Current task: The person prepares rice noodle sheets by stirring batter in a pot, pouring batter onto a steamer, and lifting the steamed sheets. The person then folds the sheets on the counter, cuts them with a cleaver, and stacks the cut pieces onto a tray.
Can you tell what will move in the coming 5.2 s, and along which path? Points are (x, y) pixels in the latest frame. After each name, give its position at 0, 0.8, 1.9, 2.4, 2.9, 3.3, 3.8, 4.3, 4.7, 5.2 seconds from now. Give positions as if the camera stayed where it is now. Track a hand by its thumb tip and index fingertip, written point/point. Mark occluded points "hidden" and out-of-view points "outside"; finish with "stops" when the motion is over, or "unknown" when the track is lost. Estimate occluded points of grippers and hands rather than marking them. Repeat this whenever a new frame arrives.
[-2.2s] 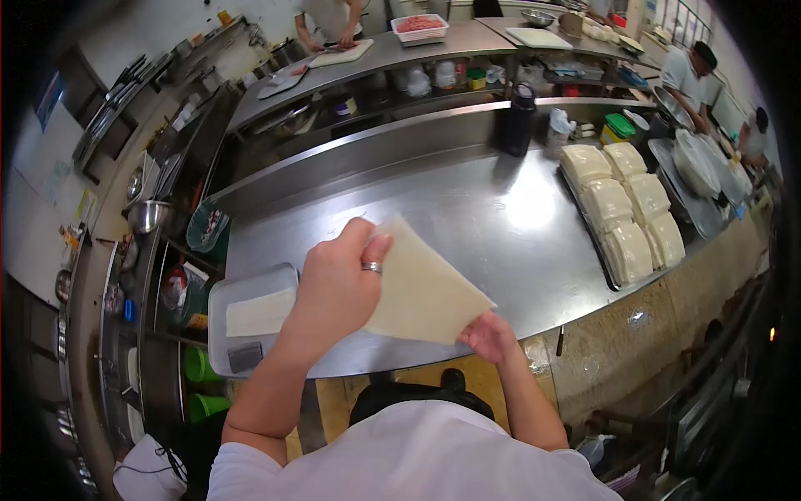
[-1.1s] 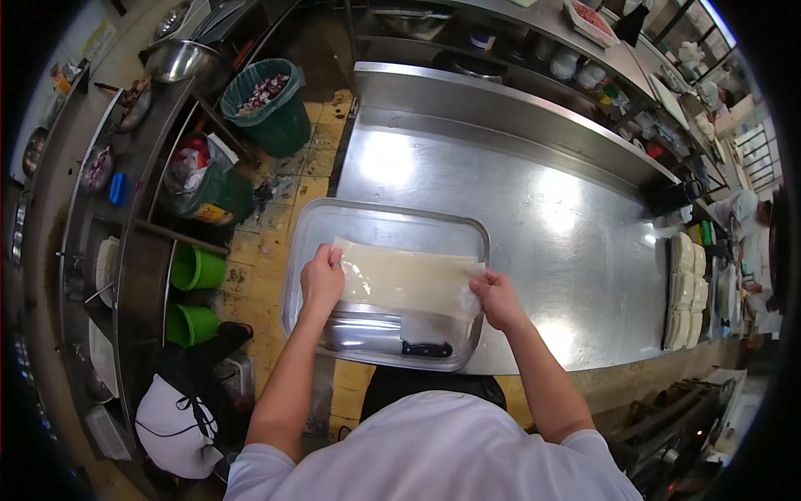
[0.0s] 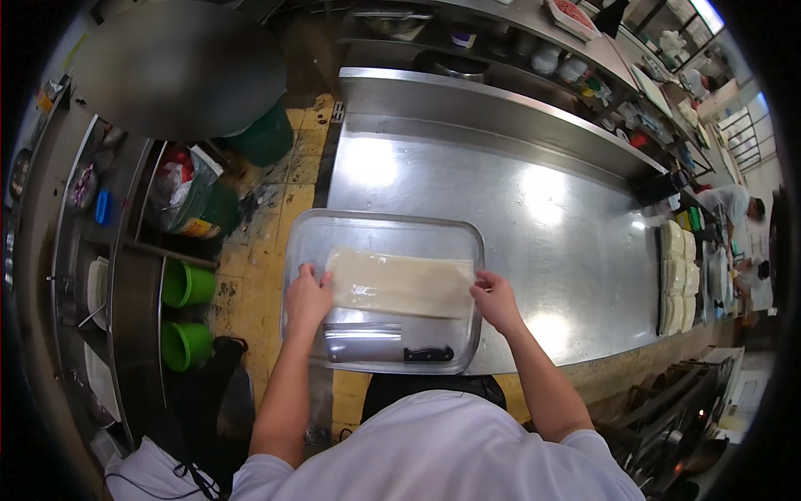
folded rice noodle piece: (402, 284) (475, 328) hidden hidden hidden hidden hidden hidden hidden hidden
long metal ladle: hidden hidden (658, 499) (651, 498) outside outside outside outside outside outside
left hand: (324, 275)/(310, 268) (551, 391)/(550, 373) (631, 497)/(635, 495) (648, 490)/(650, 489) (638, 496)/(639, 494) stops
right hand: (474, 287)/(477, 274) (551, 391)/(554, 378) outside outside outside outside outside outside outside outside

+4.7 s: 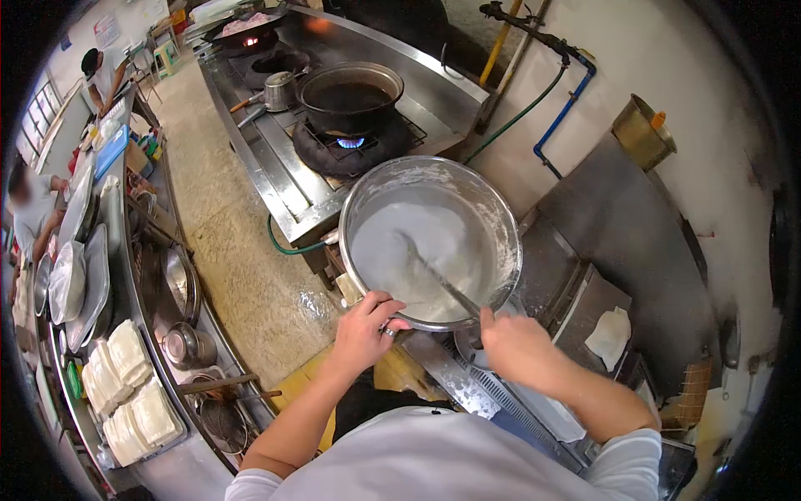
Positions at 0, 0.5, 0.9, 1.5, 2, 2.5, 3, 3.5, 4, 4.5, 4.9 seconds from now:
long metal ladle: (448, 287) (479, 300) (467, 263) (451, 270) (463, 303) (490, 292) (449, 297) (466, 282) (465, 273) (488, 311) (472, 320)
left hand: (409, 325)/(401, 309) (404, 326)/(401, 309) (410, 325)/(401, 310) (406, 326)/(399, 308) (410, 324)/(400, 308) (409, 325)/(401, 309) (404, 324)/(402, 309) (410, 324)/(402, 308) (409, 324)/(403, 305) (436, 353)/(440, 340) (546, 413)/(555, 400)
right hand: (495, 343)/(492, 312) (537, 324)/(541, 320) (513, 332)/(515, 304) (493, 335)/(498, 309) (518, 341)/(526, 338) (540, 319)/(545, 321) (493, 337)/(493, 350) (496, 381)/(503, 359) (493, 349)/(504, 326) (514, 352)/(534, 320) (575, 399)/(585, 385)

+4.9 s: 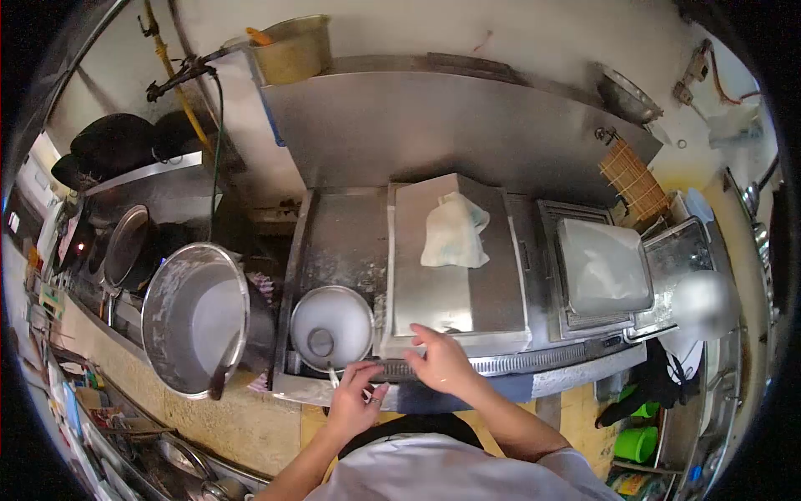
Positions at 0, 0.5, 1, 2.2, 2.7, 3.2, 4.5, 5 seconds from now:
steel steamer lid: (456, 261) (453, 259) (449, 259) (259, 363) outside outside outside outside
white towel with blue mark: (454, 233) (454, 228) (451, 230) (254, 444) outside outside outside outside
left hand: (384, 388)/(382, 370) (446, 374)/(441, 357) (418, 396)/(406, 381) outside outside outside unknown
right hand: (408, 353)/(415, 327) (469, 232)/(482, 235) (463, 225)/(470, 225) (330, 489)/(335, 485) outside outside outside outside

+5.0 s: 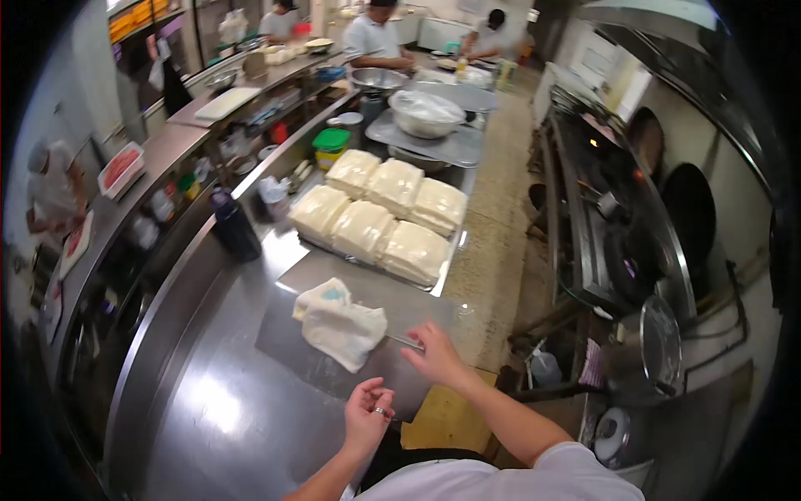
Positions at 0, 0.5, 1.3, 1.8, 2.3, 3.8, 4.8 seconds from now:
white steaming cloth: outside outside outside outside outside outside (205, 492)
left hand: (388, 396)/(381, 381) (550, 448)/(550, 433) outside outside (648, 473)/(649, 469) (664, 459)/(664, 459) unknown
right hand: (404, 352)/(409, 335) (556, 463)/(565, 451) outside outside outside unknown

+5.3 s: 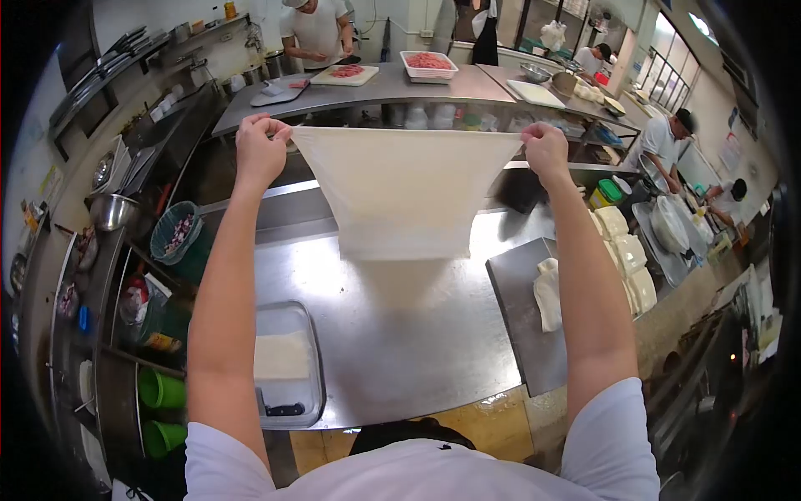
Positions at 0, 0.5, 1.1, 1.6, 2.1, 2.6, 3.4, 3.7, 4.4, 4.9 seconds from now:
white steaming cloth: (405, 194) (413, 305) (412, 311) (409, 308) (410, 309) (413, 321) (411, 322) (407, 322) (400, 322) (414, 324)
large steamed rice noodle sheet: (405, 198) (412, 313) (413, 322) stops
left hand: (285, 130)/(281, 131) (327, 383)/(324, 378) (404, 300)/(393, 283) (405, 277)/(398, 258) (345, 252)/(340, 243) (343, 306)/(345, 300) (344, 311)/(346, 297) (344, 314)/(345, 298) (348, 314)/(351, 298) (350, 301)/(351, 294)
right hand: (524, 136)/(524, 136) (513, 366)/(510, 366) (445, 288)/(451, 273) (399, 267)/(408, 258) (449, 236)/(448, 222) (480, 287)/(475, 278) (427, 243)/(442, 216) (399, 261)/(410, 220) (367, 229)/(380, 214) (454, 264)/(471, 251)

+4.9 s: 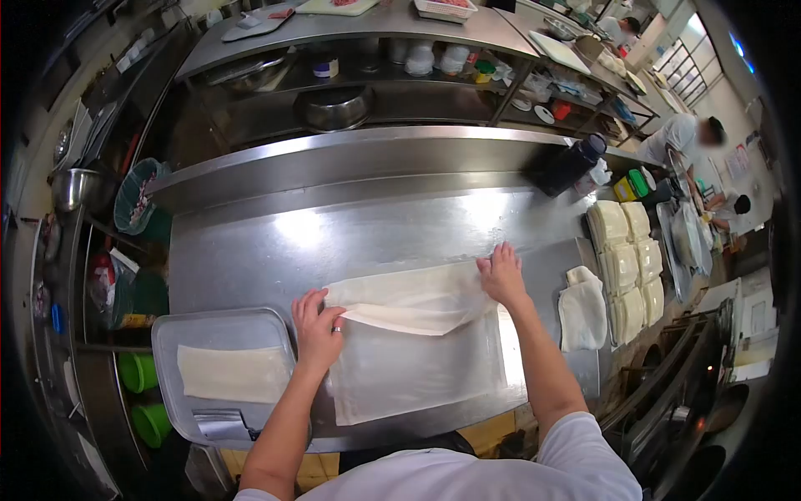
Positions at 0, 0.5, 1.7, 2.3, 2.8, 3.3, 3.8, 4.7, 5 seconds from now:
white steaming cloth: (418, 338) (413, 353) (452, 400) (452, 400) (452, 400) (452, 400) hidden hidden hidden
left hand: (339, 321)/(340, 313) (341, 320)/(342, 316) outside/(530, 500) outside unknown
right hand: (474, 265)/(494, 247) (464, 303)/(465, 293) outside outside outside outside outside outside unknown

